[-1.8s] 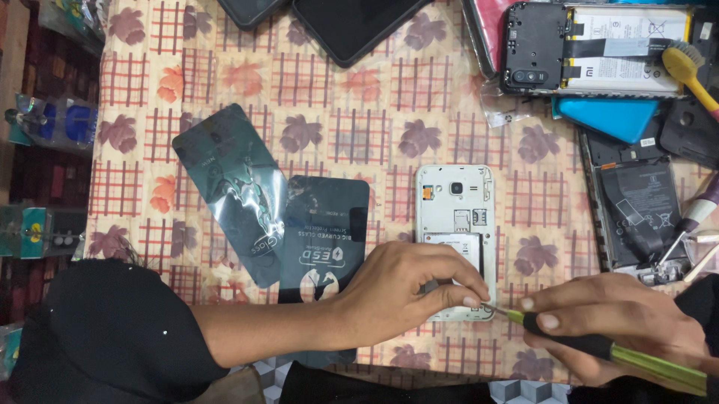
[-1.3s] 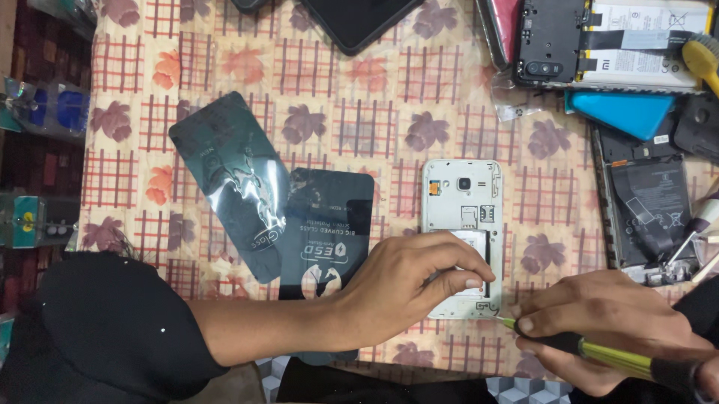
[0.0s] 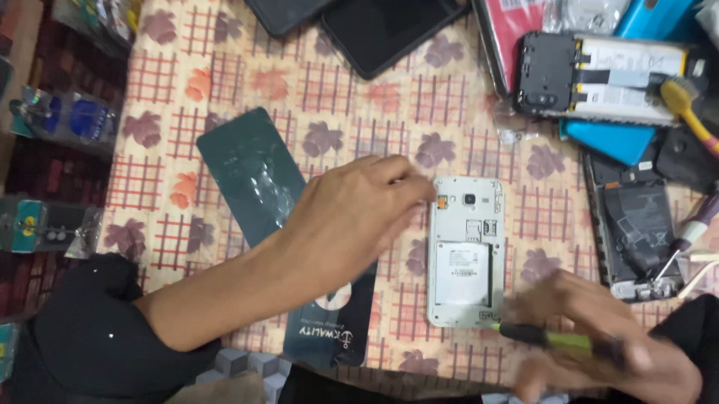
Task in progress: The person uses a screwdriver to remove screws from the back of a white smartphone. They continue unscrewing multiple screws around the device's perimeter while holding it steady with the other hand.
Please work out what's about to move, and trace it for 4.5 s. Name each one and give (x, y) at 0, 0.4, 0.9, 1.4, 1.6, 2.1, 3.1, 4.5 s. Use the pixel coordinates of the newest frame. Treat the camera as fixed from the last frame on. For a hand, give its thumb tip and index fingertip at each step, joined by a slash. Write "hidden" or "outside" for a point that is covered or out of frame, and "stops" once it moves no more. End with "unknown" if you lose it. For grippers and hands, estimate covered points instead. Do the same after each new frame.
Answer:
green and black screwdriver: (562, 341) (553, 347) (528, 387) (555, 371) (550, 362) (552, 374) (540, 363) (651, 255)
white smartphone with open back: (465, 251) (465, 251) (465, 251) (465, 251) (467, 251) (467, 250) (464, 250) (448, 236)
left hand: (417, 211)/(421, 200) (360, 221)/(381, 219) (348, 215)/(377, 206) (392, 221)/(409, 204) (412, 237)/(414, 234) (428, 241)/(419, 241) (428, 244)/(423, 241) (470, 298)/(461, 290)
right hand: (613, 344)/(531, 323) (585, 344)/(519, 333) (593, 396)/(519, 355) outside/(504, 354) (595, 386)/(513, 336) (593, 398)/(508, 349) (576, 386)/(502, 328) (632, 260)/(568, 219)

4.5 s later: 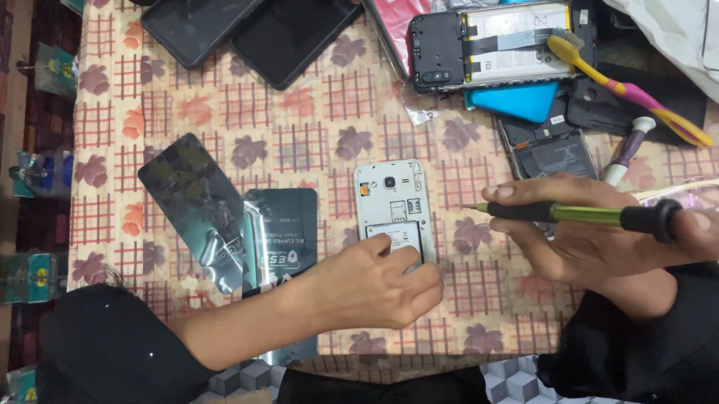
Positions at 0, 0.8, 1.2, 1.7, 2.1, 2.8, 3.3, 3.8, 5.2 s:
green and black screwdriver: (573, 213) (557, 232) (548, 241) (544, 250) (562, 273) (538, 304) (542, 293) (540, 307) (498, 321)
left hand: (420, 287)/(410, 281) (404, 291)/(410, 286) (405, 293)/(416, 286) (407, 292)/(422, 280) (400, 292)/(421, 284) (414, 301)/(420, 291) (423, 303)/(421, 291) (421, 307)/(426, 292) (424, 297)/(424, 287)
right hand: (554, 222)/(497, 193) (487, 242)/(499, 205) (478, 245)/(496, 214) (484, 264)/(486, 213) (481, 269)/(483, 237) (489, 321)/(486, 285) (488, 299)/(491, 264) (480, 306)/(489, 276) (555, 345)/(469, 304)

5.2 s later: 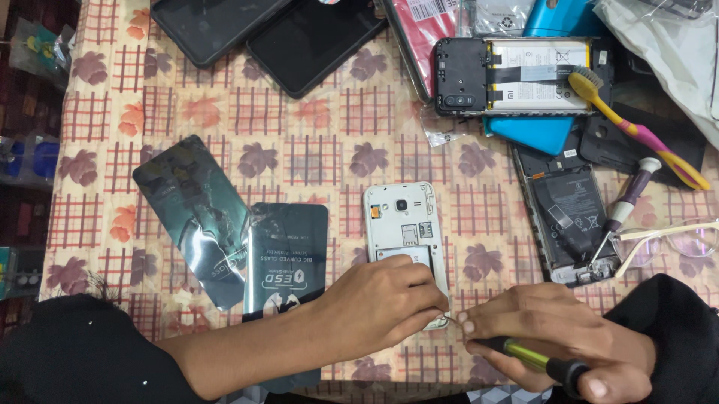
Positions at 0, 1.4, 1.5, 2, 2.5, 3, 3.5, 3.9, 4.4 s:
green and black screwdriver: (517, 350) (509, 340) (512, 346) (511, 355) (511, 364) (512, 373) (492, 370) (487, 365) (495, 380)
white smartphone with open back: (406, 255) (410, 254) (412, 254) (412, 262) (416, 264) (410, 277) (415, 276) stops
left hand: (435, 320)/(434, 309) (438, 321)/(440, 309) (437, 320)/(441, 309) (435, 332)/(439, 316) (437, 361)/(442, 318) (423, 265)/(419, 252) (392, 223)/(395, 202) (395, 229)/(399, 222) (385, 207)/(398, 192)
right hand: (580, 380)/(482, 330) (569, 366)/(486, 327) (562, 373)/(485, 327) (489, 363)/(471, 327) (507, 353)/(476, 340) (499, 378)/(486, 360) (540, 398)/(512, 380) (544, 396)/(512, 379) (518, 396)/(493, 370)

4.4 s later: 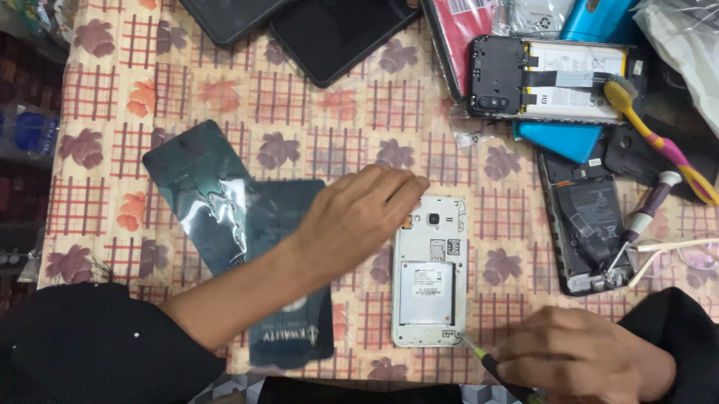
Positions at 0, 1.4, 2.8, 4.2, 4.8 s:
green and black screwdriver: (503, 375) (472, 340) (502, 238) (487, 221) (484, 225)
left hand: (399, 197)/(414, 183) (395, 233)/(411, 201) (406, 240)/(414, 202) (399, 240)/(415, 203) (394, 241)/(412, 205)
right hand: (525, 390)/(503, 365) (504, 352)/(489, 334) (462, 242)/(488, 222) (473, 232)/(526, 212) (475, 238)/(517, 212)

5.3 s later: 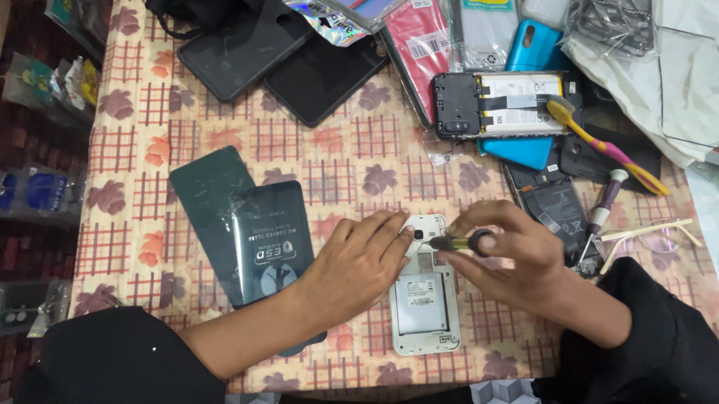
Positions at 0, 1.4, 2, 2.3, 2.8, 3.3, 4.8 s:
green and black screwdriver: (455, 244) (473, 251) (480, 244) (479, 245) (472, 255) (474, 253) (477, 270)
right hand: (441, 258)/(481, 236) (472, 261)/(509, 244) (464, 258)/(516, 233) (468, 256)/(516, 236) (451, 264)/(511, 247) (466, 262)/(511, 246) (453, 280)/(513, 261)

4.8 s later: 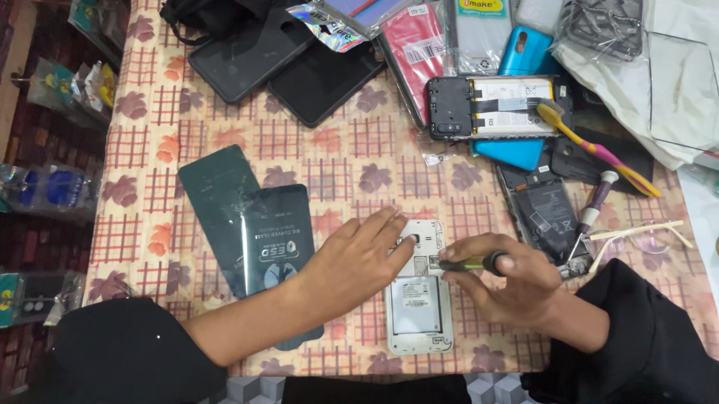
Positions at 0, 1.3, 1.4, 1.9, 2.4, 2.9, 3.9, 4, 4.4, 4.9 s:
green and black screwdriver: (470, 264) (473, 260) (474, 259) (504, 216) (497, 217) (498, 219) (473, 226) (474, 214) (482, 209) (480, 211)
left hand: (385, 258)/(402, 235) (419, 249)/(424, 232) (420, 246)/(427, 226) (346, 222)/(355, 194) (348, 226)/(356, 199) (346, 231)/(354, 203) (393, 220)/(392, 197) (419, 243)/(413, 206) (421, 251)/(415, 224) (424, 249)/(415, 224)
right hand: (448, 275)/(501, 252) (454, 270)/(507, 252) (453, 272)/(506, 254) (477, 227)/(549, 204) (469, 230)/(537, 206) (469, 229)/(535, 209) (452, 236)/(499, 212) (465, 228)/(508, 205) (476, 226)/(509, 195) (470, 225)/(522, 198)

